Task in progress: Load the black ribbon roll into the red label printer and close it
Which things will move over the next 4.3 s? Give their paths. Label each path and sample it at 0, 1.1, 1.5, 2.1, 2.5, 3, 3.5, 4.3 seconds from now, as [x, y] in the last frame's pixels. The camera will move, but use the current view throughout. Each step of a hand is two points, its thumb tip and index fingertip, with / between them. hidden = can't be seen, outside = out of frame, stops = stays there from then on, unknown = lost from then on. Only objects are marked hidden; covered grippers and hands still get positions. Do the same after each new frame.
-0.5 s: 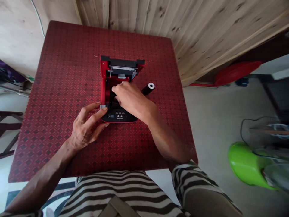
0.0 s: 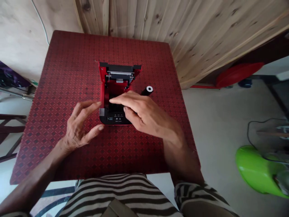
left hand: [104, 124]/[101, 102] [106, 120]/[116, 102] [111, 131]/[116, 103] [108, 125]/[105, 110] [107, 125]/[105, 111] [110, 127]/[104, 112] [108, 125]/[103, 110] [109, 126]/[102, 108]
right hand: [124, 107]/[108, 104] [120, 117]/[113, 119] [117, 121]/[121, 109] [125, 127]/[131, 105] [122, 126]/[131, 105] [124, 125]/[130, 106] [135, 104]/[130, 96] [122, 100]/[118, 99]

